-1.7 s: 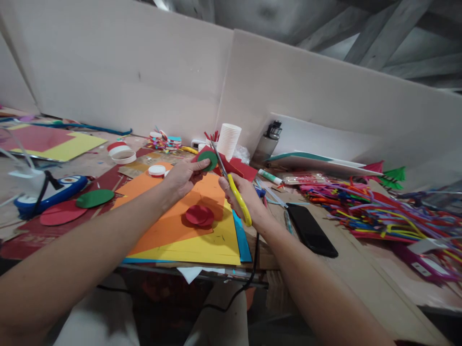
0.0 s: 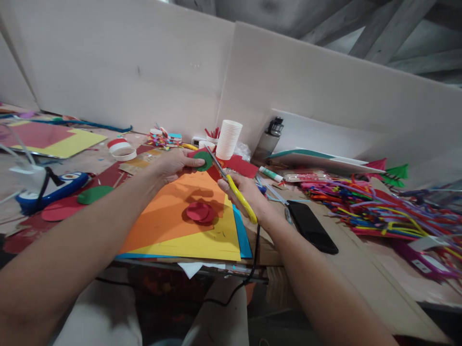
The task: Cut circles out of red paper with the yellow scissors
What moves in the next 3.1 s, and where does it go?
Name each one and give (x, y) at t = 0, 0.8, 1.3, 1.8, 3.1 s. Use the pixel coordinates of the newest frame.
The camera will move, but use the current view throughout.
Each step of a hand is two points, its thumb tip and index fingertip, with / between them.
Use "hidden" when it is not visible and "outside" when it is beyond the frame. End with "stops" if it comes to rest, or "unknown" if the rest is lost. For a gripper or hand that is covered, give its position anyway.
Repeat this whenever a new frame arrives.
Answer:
yellow-handled scissors: (230, 181) (230, 182) (230, 183) (231, 186) (249, 163)
red paper with green circle template: (205, 161) (206, 167) (206, 170) (202, 170) (222, 169)
left hand: (207, 163)/(206, 160) (207, 167)/(205, 161) (207, 169)/(207, 166) (199, 162)/(199, 155) (228, 162)/(225, 163)
right hand: (218, 180)/(228, 191) (217, 184)/(225, 191) (216, 184)/(223, 191) (219, 188)/(225, 192) (232, 162)/(239, 157)

